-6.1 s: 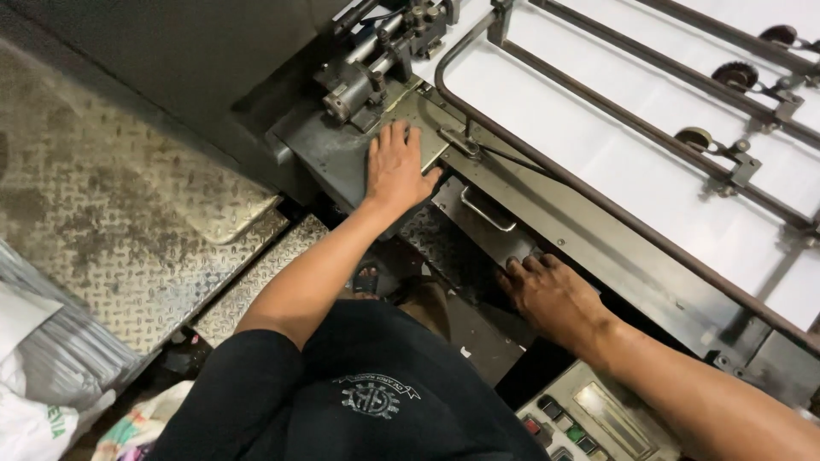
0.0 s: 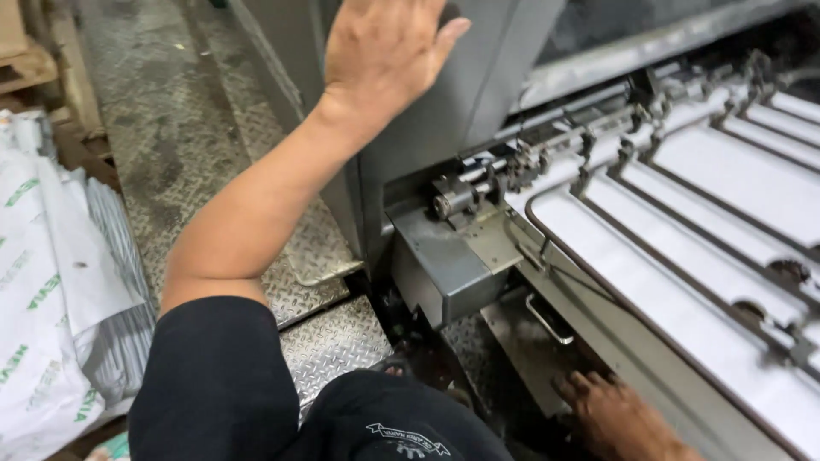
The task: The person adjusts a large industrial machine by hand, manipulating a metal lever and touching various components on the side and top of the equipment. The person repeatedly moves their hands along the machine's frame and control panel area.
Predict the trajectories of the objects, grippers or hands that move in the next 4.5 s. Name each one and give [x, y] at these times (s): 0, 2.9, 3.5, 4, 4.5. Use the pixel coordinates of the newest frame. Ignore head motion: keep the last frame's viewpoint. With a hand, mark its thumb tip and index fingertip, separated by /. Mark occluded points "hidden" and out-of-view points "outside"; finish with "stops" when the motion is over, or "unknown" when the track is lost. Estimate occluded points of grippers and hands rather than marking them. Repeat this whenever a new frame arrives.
left hand: [462, 37]/outside outside outside [432, 26]/outside [524, 261]/[530, 207]

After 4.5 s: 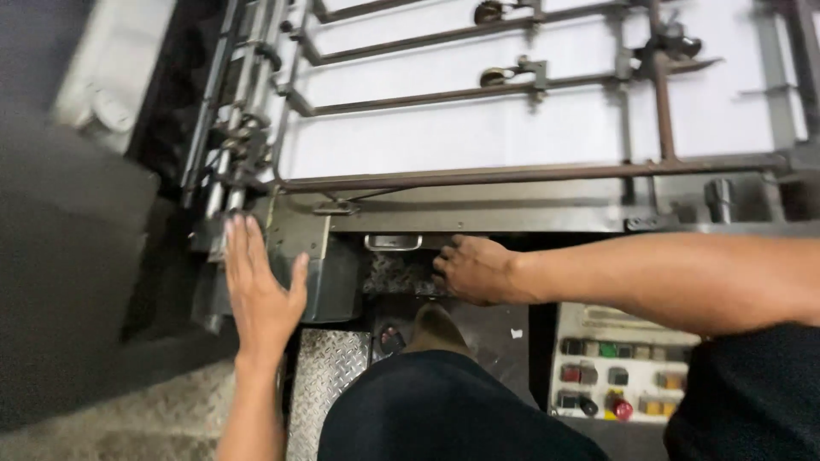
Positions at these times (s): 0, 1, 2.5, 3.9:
left hand: [296, 252]/[236, 218] [344, 271]/[296, 236] [304, 271]/[253, 239] [306, 269]/[255, 237]
right hand: [463, 291]/[441, 275] [451, 303]/[430, 278] [437, 296]/[406, 291] [438, 295]/[403, 293]

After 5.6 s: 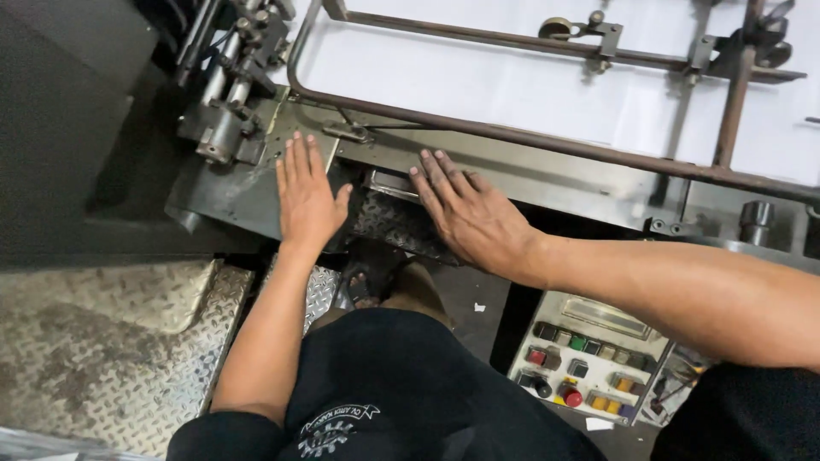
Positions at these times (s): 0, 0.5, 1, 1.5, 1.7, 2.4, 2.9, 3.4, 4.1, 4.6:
right hand: [444, 221]/[416, 167] [455, 219]/[439, 171] [460, 212]/[448, 167] [461, 213]/[442, 171] [457, 215]/[443, 172] [453, 216]/[437, 174] [456, 220]/[441, 176] [453, 226]/[438, 178] [454, 223]/[435, 178] [455, 219]/[436, 178]

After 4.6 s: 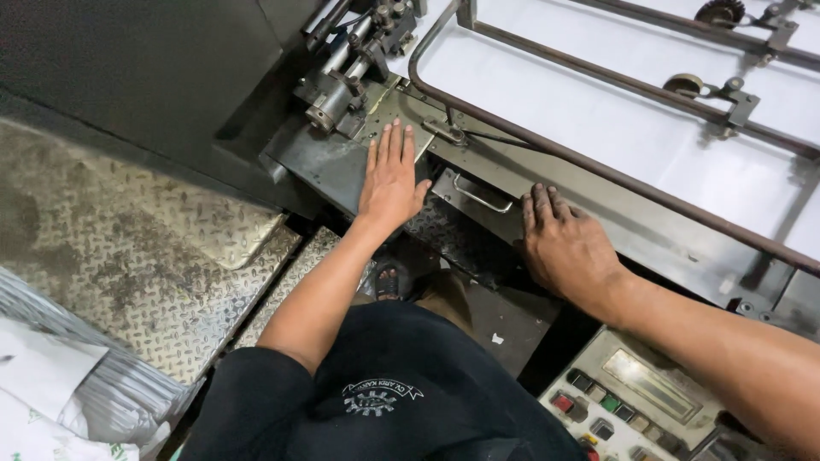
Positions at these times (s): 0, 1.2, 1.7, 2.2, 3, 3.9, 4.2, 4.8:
left hand: [425, 183]/[403, 127] [448, 193]/[427, 135] stops
right hand: [534, 235]/[527, 191] [551, 254]/[559, 210] [548, 257]/[556, 213] [550, 253]/[549, 212] [546, 257]/[552, 211] [545, 254]/[549, 210] stops

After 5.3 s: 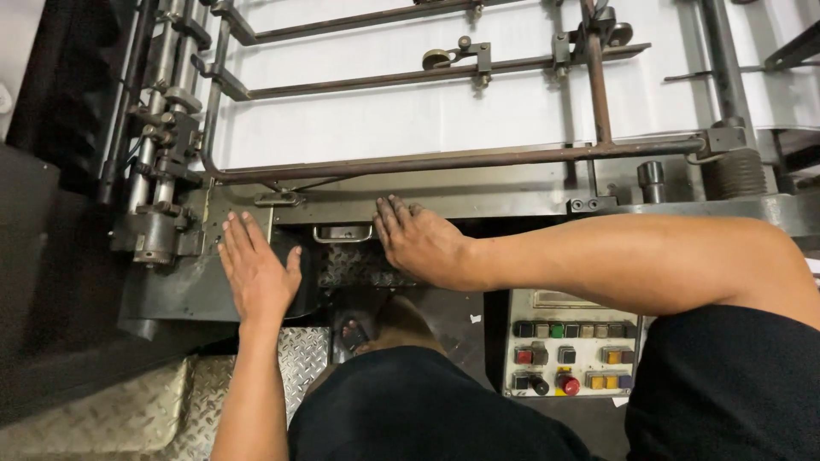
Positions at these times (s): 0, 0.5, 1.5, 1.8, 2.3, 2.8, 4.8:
left hand: [295, 249]/[241, 214] [292, 250]/[237, 216] [288, 252]/[231, 218] [285, 260]/[229, 229] stops
right hand: [397, 249]/[377, 212] [399, 252]/[374, 215] [395, 248]/[367, 214] [391, 250]/[361, 221] [380, 259]/[356, 223] stops

